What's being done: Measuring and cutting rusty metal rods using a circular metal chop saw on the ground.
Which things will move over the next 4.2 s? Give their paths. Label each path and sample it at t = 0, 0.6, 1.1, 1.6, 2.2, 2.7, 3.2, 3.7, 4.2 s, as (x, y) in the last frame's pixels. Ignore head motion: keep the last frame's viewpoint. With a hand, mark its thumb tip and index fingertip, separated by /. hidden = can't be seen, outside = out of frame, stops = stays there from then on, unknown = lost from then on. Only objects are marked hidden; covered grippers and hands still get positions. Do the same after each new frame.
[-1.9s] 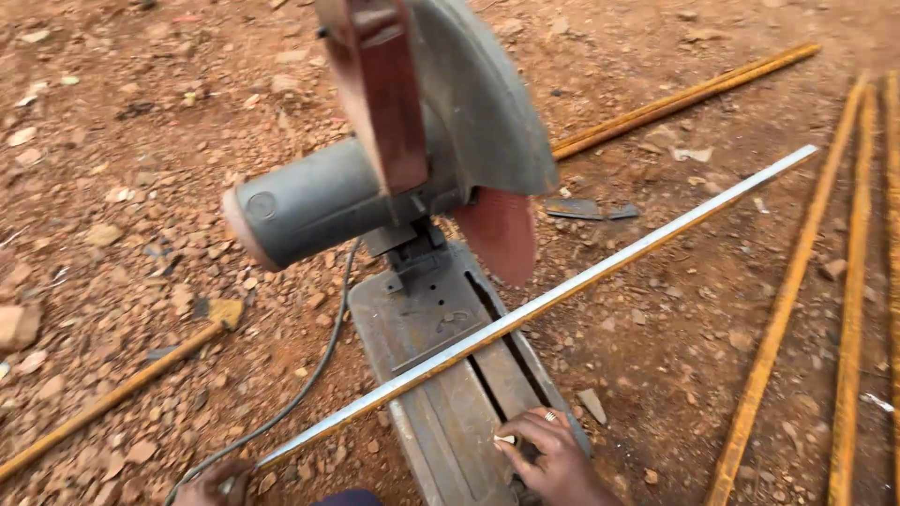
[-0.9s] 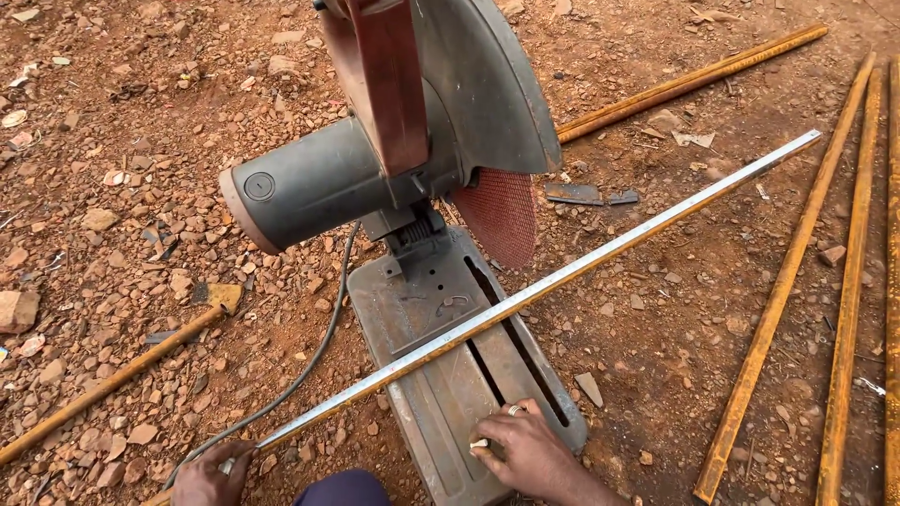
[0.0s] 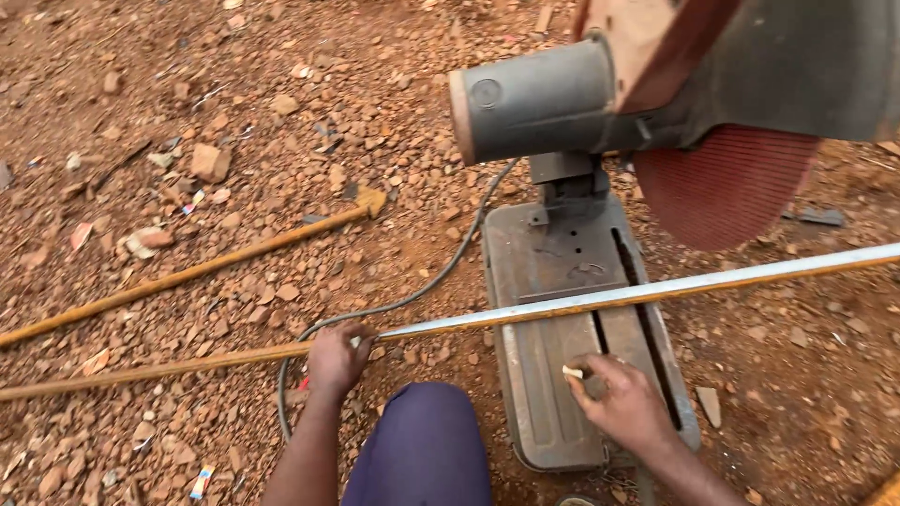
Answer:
long rusty metal rod: (443, 329) (357, 336) (311, 337) (305, 343) (311, 344) (320, 335) (560, 310) stops
white tape measure: (356, 340) (371, 339) (308, 354) (321, 356) (324, 358) (319, 352) (295, 352) (439, 361) (452, 361)
small white chalk piece: (572, 372) (446, 337) (457, 327) (394, 345) (392, 348) (442, 349) (612, 405) (598, 468) (623, 462)
left hand: (373, 339)/(371, 337) (378, 339)/(376, 332) (312, 351)/(312, 346) (316, 351)/(315, 347) (318, 352)/(315, 349) (316, 349)/(315, 343) (313, 354)/(309, 346) (463, 357)/(450, 372) (476, 355)/(474, 353)
right hand: (570, 384)/(571, 368) (444, 345)/(442, 333) (450, 332)/(445, 317) (389, 352)/(388, 344) (388, 356)/(391, 346) (441, 347)/(431, 340) (639, 417)/(618, 393) (610, 475)/(612, 464) (631, 470)/(631, 455)

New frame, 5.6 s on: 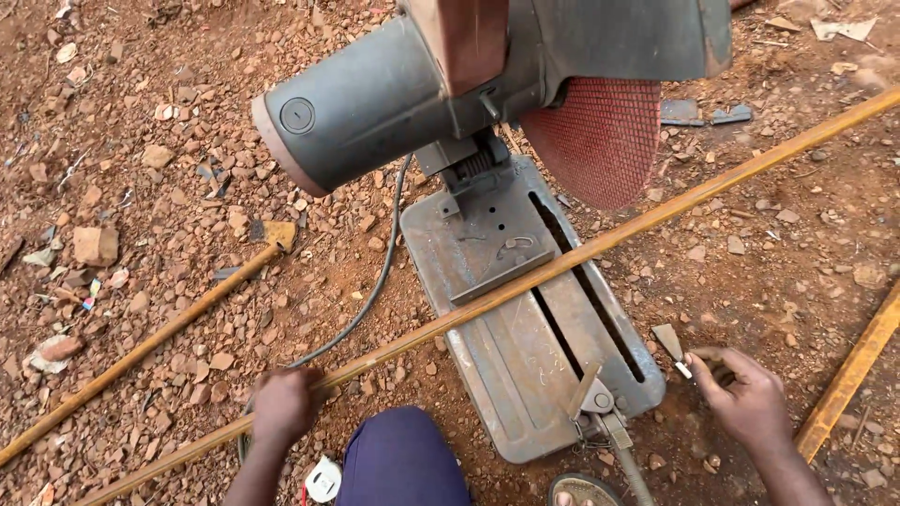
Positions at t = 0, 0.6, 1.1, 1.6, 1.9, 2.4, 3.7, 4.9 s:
long rusty metal rod: (492, 299) (478, 296) (481, 296) (492, 289) (510, 281) (515, 279) (403, 331) (323, 358)
chop saw head with red handle: (485, 63) (485, 63) (485, 63) (485, 63) (485, 63) (485, 63) (500, 84) (546, 176)
left hand: (337, 389)/(325, 380) (327, 391)/(306, 385) (331, 383)/(329, 380) (374, 364)/(348, 366) (388, 357)/(349, 370) (389, 352)/(348, 364) (391, 346)/(373, 329) (422, 313)/(412, 301)
right hand: (698, 365)/(699, 359) (687, 214)/(676, 170) (732, 191)/(727, 182) (770, 185)/(753, 162) (761, 169)/(750, 150) (756, 147)/(743, 138) outside (576, 303)/(591, 218)

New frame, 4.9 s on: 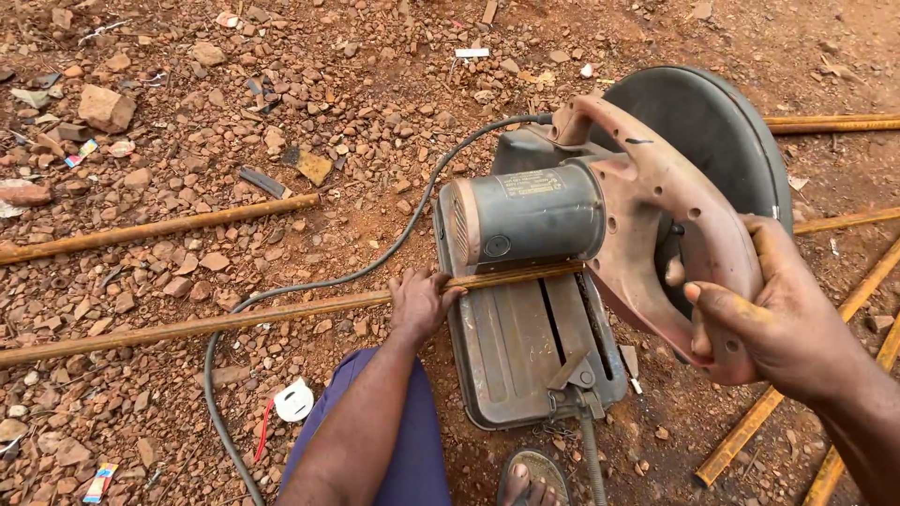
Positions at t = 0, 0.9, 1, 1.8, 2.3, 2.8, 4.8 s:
long rusty metal rod: (380, 298) (378, 296) (377, 297) (366, 299) (352, 301) (293, 321) hidden
chop saw head with red handle: (633, 204) (630, 205) (630, 206) (627, 222) (628, 223) (638, 181) (770, 83)
right hand: (694, 288)/(708, 234) (691, 297)/(705, 245) (692, 301)/(706, 249) (685, 337)/(695, 271) (683, 347)/(695, 279) (718, 249)/(746, 150) (872, 493)/(874, 504)

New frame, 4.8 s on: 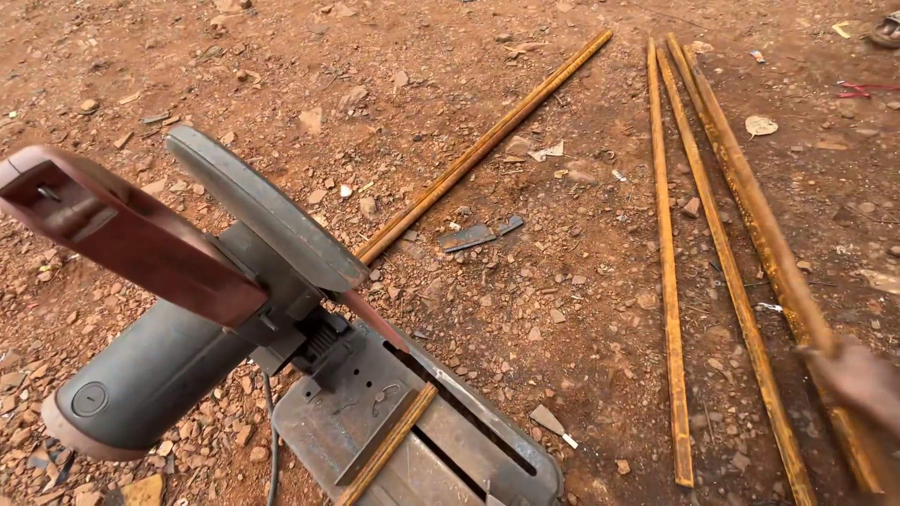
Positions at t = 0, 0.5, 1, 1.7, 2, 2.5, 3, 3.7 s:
long rusty metal rod: hidden hidden hidden (419, 397) (422, 414) (354, 492) (483, 341) (483, 341)
cut length of rusty rod: (766, 225) (753, 182) stops
small white chalk piece: (570, 440) (570, 440) (570, 440) (570, 440) (570, 440) (570, 440) (582, 387) outside
right hand: (802, 349)/(814, 354) (759, 365)/(760, 358) (639, 485)/(627, 468) outside outside (587, 432)/(592, 414) (589, 394)/(586, 381) outside

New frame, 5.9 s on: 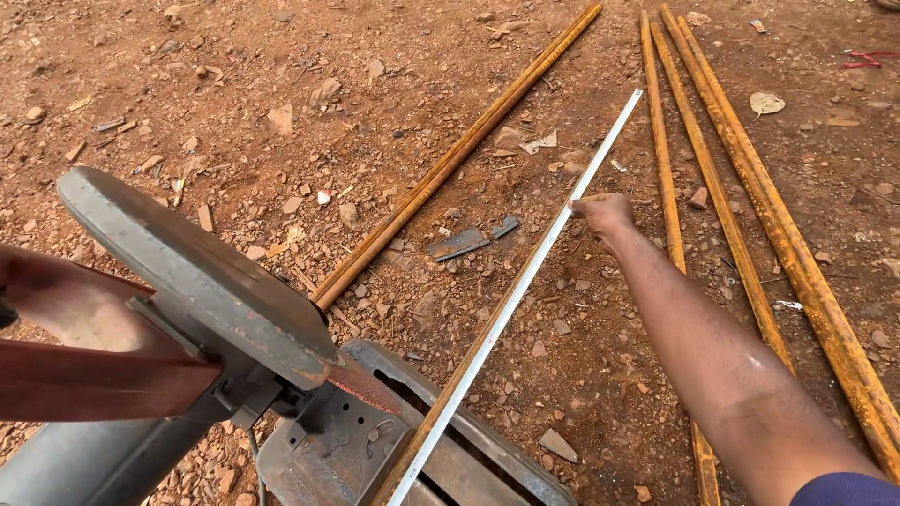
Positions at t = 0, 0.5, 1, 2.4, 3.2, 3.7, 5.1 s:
long rusty metal rod: (485, 335) (485, 335) (362, 499) outside outside outside (494, 325)
small white chalk piece: hidden (566, 275) (405, 475) outside outside outside (530, 431)
right hand: (573, 206)/(579, 213) (565, 268)/(557, 266) (406, 488)/(399, 477) outside outside outside (534, 439)/(534, 428)

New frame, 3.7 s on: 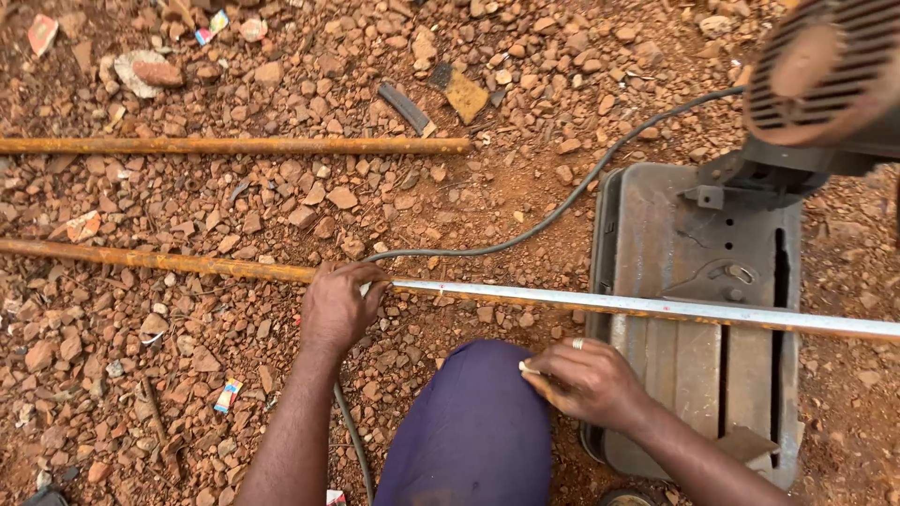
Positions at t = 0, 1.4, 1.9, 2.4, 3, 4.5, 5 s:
long rusty metal rod: (443, 294) (894, 362) (894, 362) (894, 362) (633, 316) (563, 296) (597, 295)
white tape measure: (366, 285) hidden (512, 402) (540, 379) stops
small white chalk piece: (529, 368) (795, 452) (790, 449) (786, 446) (801, 467) stops
chop saw head with red handle: (851, 77) (851, 77) (851, 77) (851, 77) (851, 77) hidden outside
right hand: (529, 378)/(530, 370) (800, 463)/(801, 455) (769, 444)/(779, 442) (804, 457)/(806, 463) (848, 502)/(853, 496) unknown

